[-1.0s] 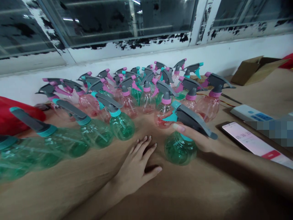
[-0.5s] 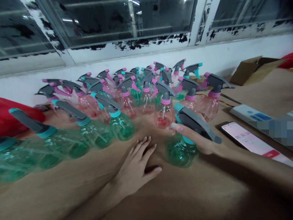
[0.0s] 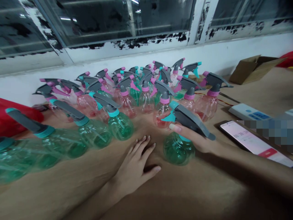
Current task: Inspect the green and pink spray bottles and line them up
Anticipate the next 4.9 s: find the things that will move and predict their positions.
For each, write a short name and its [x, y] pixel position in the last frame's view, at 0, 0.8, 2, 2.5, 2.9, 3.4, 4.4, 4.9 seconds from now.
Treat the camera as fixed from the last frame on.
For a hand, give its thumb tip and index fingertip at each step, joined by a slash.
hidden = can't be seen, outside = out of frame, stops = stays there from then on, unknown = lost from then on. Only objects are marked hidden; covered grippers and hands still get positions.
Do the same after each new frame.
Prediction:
green spray bottle: [180, 137] [181, 137] [181, 138] [181, 139] [181, 139] [181, 140] [180, 140] [148, 125]
right hand: [170, 130]/[168, 125] [170, 128]/[168, 123] [171, 131]/[162, 121] [170, 134]/[165, 128] [170, 131]/[165, 125] [170, 133]/[171, 138] [179, 154]/[183, 128] [144, 131]/[152, 118]

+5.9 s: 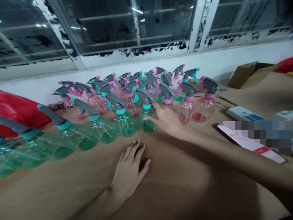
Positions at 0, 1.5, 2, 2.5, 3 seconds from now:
pink spray bottle: [167, 105] [165, 108] [174, 125] [175, 159] [189, 159]
left hand: [147, 159]/[146, 147] [145, 158]/[144, 145] [148, 161]/[149, 146] [176, 176]/[165, 143] [191, 179]/[178, 143]
right hand: [146, 118]/[151, 105] [162, 111]/[170, 101] [171, 130]/[177, 114] [180, 178]/[183, 155] [176, 159]/[172, 134]

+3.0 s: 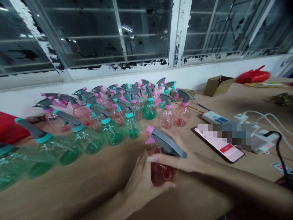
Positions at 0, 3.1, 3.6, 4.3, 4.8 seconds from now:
pink spray bottle: [164, 161] hidden [156, 138] stops

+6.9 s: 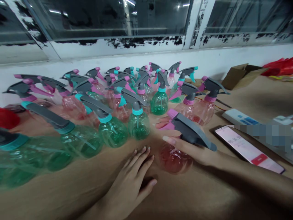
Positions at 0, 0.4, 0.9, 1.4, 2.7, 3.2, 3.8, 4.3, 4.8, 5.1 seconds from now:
right hand: [164, 139]/[160, 132] [164, 139]/[159, 133] [164, 140]/[155, 123] [165, 140]/[162, 138] [167, 139]/[158, 137] [172, 135]/[168, 139] [168, 133]/[167, 133] [166, 135]/[164, 134] [165, 132]/[161, 131] [166, 133]/[166, 135]

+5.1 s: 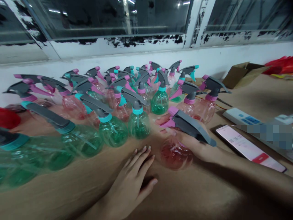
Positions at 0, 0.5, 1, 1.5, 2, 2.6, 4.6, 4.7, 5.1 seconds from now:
right hand: [166, 133]/[166, 134] [167, 133]/[160, 124] unknown

